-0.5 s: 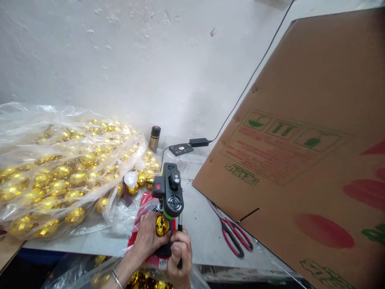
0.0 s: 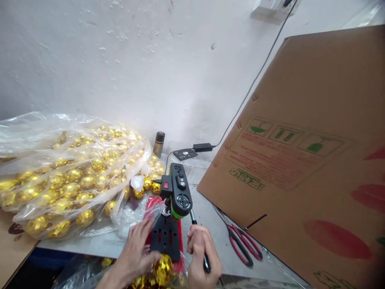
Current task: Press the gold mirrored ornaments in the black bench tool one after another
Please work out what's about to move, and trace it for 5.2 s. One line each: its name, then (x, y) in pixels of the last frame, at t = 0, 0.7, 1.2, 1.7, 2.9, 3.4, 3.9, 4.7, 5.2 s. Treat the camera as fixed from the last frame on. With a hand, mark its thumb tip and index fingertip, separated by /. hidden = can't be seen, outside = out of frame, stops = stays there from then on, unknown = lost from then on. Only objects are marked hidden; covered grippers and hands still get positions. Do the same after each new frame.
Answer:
gold mirrored ball ornament: (138, 192) (143, 213) (160, 232) hidden (168, 229) (169, 229) (168, 229) (167, 230) (165, 279)
black-handled lever of the bench press tool: (202, 249) (199, 251) (201, 251) (201, 254) (198, 259) (197, 258) (192, 258) (199, 255) (203, 249)
left hand: (157, 249)/(154, 220) (146, 212)/(140, 202) (161, 237)/(160, 223) unknown
right hand: (196, 232)/(186, 247) (195, 236)/(185, 252) (195, 234)/(185, 246) (195, 236)/(185, 248) (194, 248)/(184, 258) (197, 249)/(183, 260) (191, 251)/(179, 260) (196, 243)/(184, 258) (200, 231)/(187, 239)

